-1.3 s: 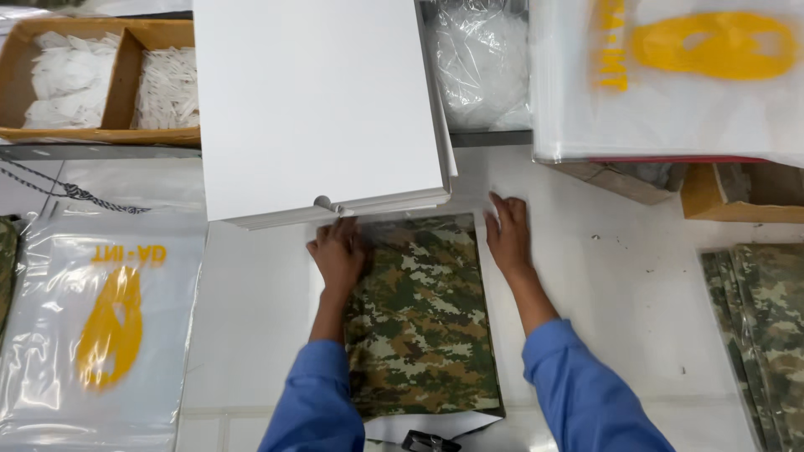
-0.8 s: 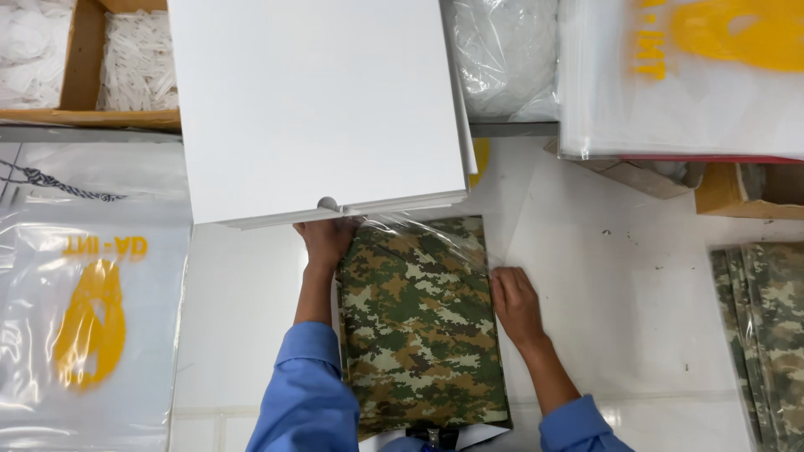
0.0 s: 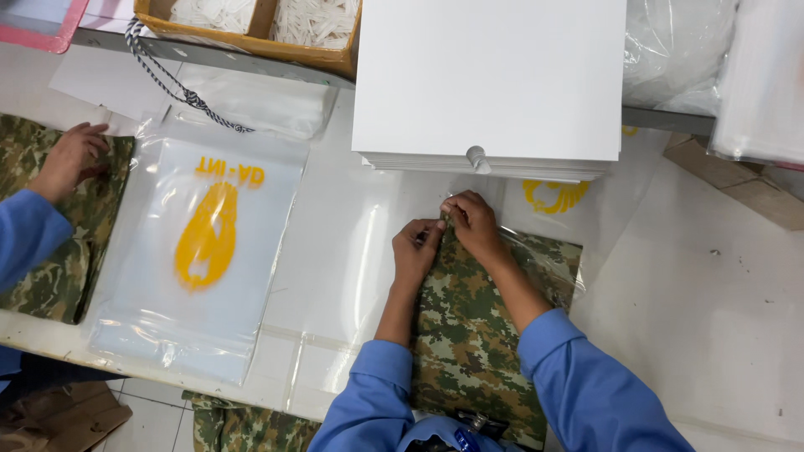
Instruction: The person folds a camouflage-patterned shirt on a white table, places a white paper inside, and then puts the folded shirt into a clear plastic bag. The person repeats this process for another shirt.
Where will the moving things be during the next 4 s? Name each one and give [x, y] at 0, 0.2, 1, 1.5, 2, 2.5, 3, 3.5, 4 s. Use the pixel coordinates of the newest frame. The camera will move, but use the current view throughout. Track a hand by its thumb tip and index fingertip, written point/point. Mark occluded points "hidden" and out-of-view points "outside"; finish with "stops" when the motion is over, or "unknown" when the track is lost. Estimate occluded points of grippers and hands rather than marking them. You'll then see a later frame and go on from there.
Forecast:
folded camouflage shirt with white paper insert: [490, 333] [490, 333] [490, 333] [490, 333] [490, 333] [487, 343] [483, 346] [500, 314] [535, 349]
clear plastic bag with yellow logo: [543, 195] [557, 195] [514, 197] [531, 201] [478, 201] [477, 228] [481, 328] [506, 329] [541, 360]
left hand: [444, 227]/[442, 229] [460, 231]/[459, 234] [424, 249]/[421, 249] [449, 250]/[431, 236] [398, 270]/[391, 256] [442, 304]/[413, 284] outside/[439, 444] outside/[458, 451] outside
right hand: [447, 211]/[443, 213] [457, 216]/[455, 222] [484, 277]/[481, 249] [454, 247]/[437, 234] [566, 285]/[596, 274] [561, 298]/[571, 275] outside/[572, 428] outside/[621, 428] [594, 446]/[621, 431]

